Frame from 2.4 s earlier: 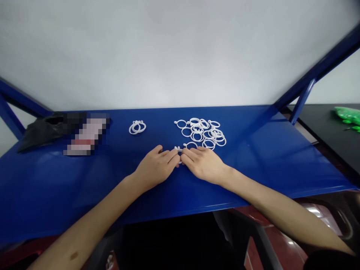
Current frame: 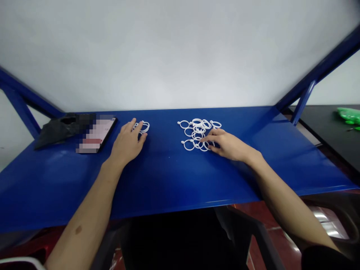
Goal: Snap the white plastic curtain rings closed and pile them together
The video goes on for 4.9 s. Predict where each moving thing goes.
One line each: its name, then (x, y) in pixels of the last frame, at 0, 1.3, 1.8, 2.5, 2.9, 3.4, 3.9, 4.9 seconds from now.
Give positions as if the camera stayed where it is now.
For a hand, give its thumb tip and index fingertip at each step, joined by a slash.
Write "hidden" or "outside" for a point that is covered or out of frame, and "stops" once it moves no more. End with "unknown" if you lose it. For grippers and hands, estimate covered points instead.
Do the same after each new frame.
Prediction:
white curtain ring: (189, 146) (177, 147) (176, 147) (181, 151) (180, 149) (180, 152) (184, 151) (183, 150)
white curtain ring: hidden (197, 158) (188, 159) (183, 152) (180, 150) (182, 153) (184, 153) (182, 150)
white curtain ring: hidden hidden hidden hidden (197, 145) (185, 149) (185, 150) (182, 148)
left hand: (146, 133)/(142, 122) (177, 152)/(175, 148) (177, 152)/(177, 153) (181, 158)/(180, 155) (179, 156)/(177, 156) (181, 158)/(181, 150) (181, 157)/(184, 156) (182, 154)/(177, 158)
right hand: (211, 145)/(199, 142) (198, 152)/(193, 151) (192, 157)/(193, 156) (186, 156)/(185, 154) (199, 151)/(198, 148) (190, 155)/(188, 155) (186, 160)/(185, 158) (185, 155)/(185, 156)

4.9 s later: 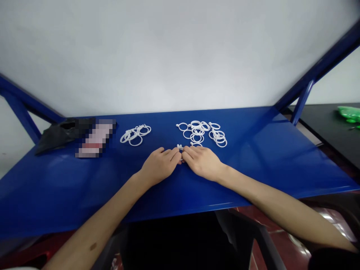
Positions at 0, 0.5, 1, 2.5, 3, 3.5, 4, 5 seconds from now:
white curtain ring: (181, 153) (166, 136) hidden hidden hidden hidden hidden hidden
white curtain ring: (181, 153) (166, 136) hidden hidden hidden hidden hidden hidden
white curtain ring: (181, 151) (166, 136) hidden hidden hidden hidden hidden hidden
white curtain ring: (196, 146) (196, 146) (196, 146) (178, 150) (182, 152) (181, 154) (173, 142) hidden
white curtain ring: hidden hidden hidden (190, 143) (183, 151) (181, 152) (173, 141) hidden
left hand: (180, 157)/(176, 161) (163, 143)/(167, 142) (158, 140)/(160, 136) (176, 154)/(177, 140) (179, 157)/(181, 154) (181, 158)/(177, 163) (172, 148)/(171, 151) (165, 145)/(166, 142)
right hand: (183, 158)/(184, 159) (190, 147)/(185, 139) (201, 140)/(197, 139) (190, 148)/(191, 150) (184, 160)/(183, 158) (185, 159)/(186, 161) (184, 154)/(177, 147) (198, 131)/(198, 126)

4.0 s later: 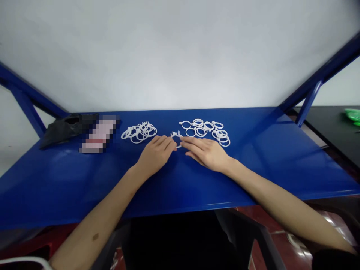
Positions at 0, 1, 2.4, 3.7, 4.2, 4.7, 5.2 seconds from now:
left hand: (175, 146)/(174, 149) (168, 143)/(169, 140) (178, 152)/(181, 152) (174, 151)/(174, 152) (174, 151)/(175, 147) (177, 154)/(174, 157) (179, 156)/(175, 157)
right hand: (187, 153)/(181, 145) (202, 130)/(201, 125) (185, 142)/(181, 143) (184, 149)/(182, 152) (180, 153)/(180, 153) stops

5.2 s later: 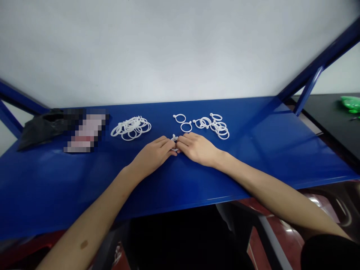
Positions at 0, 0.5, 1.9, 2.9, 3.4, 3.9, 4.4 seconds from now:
bunch of white curtain rings: (175, 143) (174, 139) (161, 134) stops
left hand: (176, 151)/(172, 152) (173, 144)/(172, 148) (152, 135)/(144, 120) (179, 155)/(188, 151) (178, 155)/(190, 152) (179, 152)/(181, 151) (179, 150)/(176, 143)
right hand: (176, 148)/(179, 149) (177, 144)/(178, 145) (203, 124)/(203, 125) (184, 138)/(185, 145) (185, 138)/(187, 141) (189, 133)/(186, 130) (189, 141)/(186, 140)

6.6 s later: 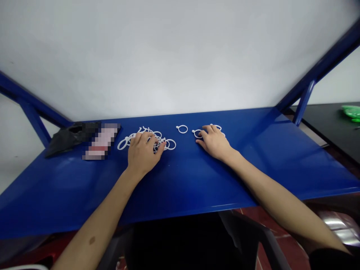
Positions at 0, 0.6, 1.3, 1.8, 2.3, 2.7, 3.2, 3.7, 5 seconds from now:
white curtain ring: (198, 133) (199, 136) (199, 137) (199, 137) (200, 137) (199, 139) (198, 135) (183, 128) (184, 150)
white curtain ring: (217, 127) (217, 127) (215, 125) (217, 129) (200, 136) (198, 137) (198, 133) (182, 129) (183, 149)
white curtain ring: (183, 129) (183, 129) (183, 129) (183, 129) (183, 129) (183, 129) (183, 129) (181, 129) (190, 141)
left hand: (165, 143)/(159, 142) (165, 145)/(164, 135) (170, 150)/(169, 137) (166, 147)/(163, 136) (168, 148)/(163, 135) (167, 148)/(163, 135) (167, 147)/(164, 135) (167, 146)/(165, 135) (181, 155)/(179, 151)
right hand: (198, 140)/(200, 134) (198, 139)/(200, 138) (212, 123)/(213, 124) (213, 129)/(217, 128) (197, 139)/(202, 133) (198, 145)/(201, 139) (197, 136)/(198, 138) (184, 132)/(184, 132) (188, 149)/(191, 149)

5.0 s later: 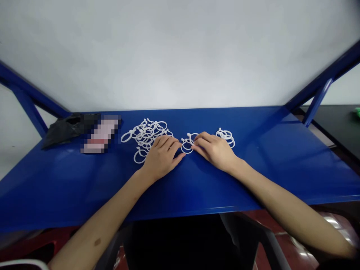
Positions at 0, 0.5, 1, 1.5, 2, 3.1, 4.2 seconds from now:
white curtain ring: (194, 139) (197, 133) (192, 140) (192, 138) (189, 140) (187, 146) hidden
left hand: (184, 153)/(182, 148) (184, 152)/(185, 151) (184, 152)/(185, 151) (185, 151)/(186, 150) (188, 152)/(188, 151) (187, 154)/(185, 156) (161, 137)/(164, 135)
right hand: (192, 147)/(195, 147) (199, 139)/(195, 140) (192, 144)/(189, 143) (193, 144)/(190, 144) (193, 145)/(190, 146) (188, 152)/(190, 154) (206, 131)/(202, 126)

